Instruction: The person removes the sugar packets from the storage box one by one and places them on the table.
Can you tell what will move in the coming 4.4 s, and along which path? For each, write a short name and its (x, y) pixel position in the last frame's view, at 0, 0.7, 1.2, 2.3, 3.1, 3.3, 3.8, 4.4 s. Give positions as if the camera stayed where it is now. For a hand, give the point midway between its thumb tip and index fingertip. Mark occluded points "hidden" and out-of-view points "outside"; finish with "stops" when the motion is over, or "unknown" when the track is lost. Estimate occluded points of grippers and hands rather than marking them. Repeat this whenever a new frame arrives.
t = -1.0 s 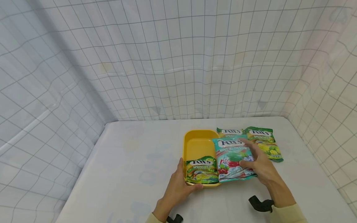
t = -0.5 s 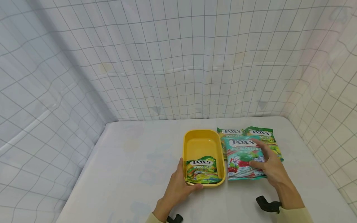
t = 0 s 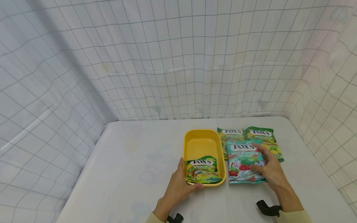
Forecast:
teal Fox's mint candy packet: (247, 162) (241, 168) (240, 169) stops
right hand: (245, 154) (238, 159) (238, 161) (246, 156) (239, 149) (235, 149) (224, 150) (213, 150)

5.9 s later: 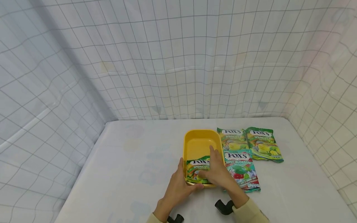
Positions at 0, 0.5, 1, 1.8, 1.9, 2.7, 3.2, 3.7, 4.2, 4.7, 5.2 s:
green Fox's spring tea candy packet: (202, 172) (201, 170) (201, 168) (202, 167) (201, 167) (201, 166) (204, 164) (208, 162) (214, 161) (223, 159) (232, 161)
right hand: (199, 158) (200, 158) (198, 159) (195, 159) (194, 159) (197, 157) (200, 155) (204, 153) (211, 151) (220, 150) (228, 150)

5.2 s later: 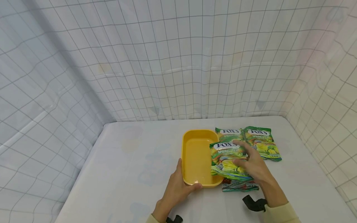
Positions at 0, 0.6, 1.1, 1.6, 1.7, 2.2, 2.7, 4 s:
green Fox's spring tea candy packet: (230, 160) (247, 158) (257, 159) (264, 162) (266, 163) (273, 167) (274, 172) (272, 174)
right hand: (227, 149) (244, 147) (254, 147) (259, 150) (261, 151) (267, 157) (267, 162) (266, 157)

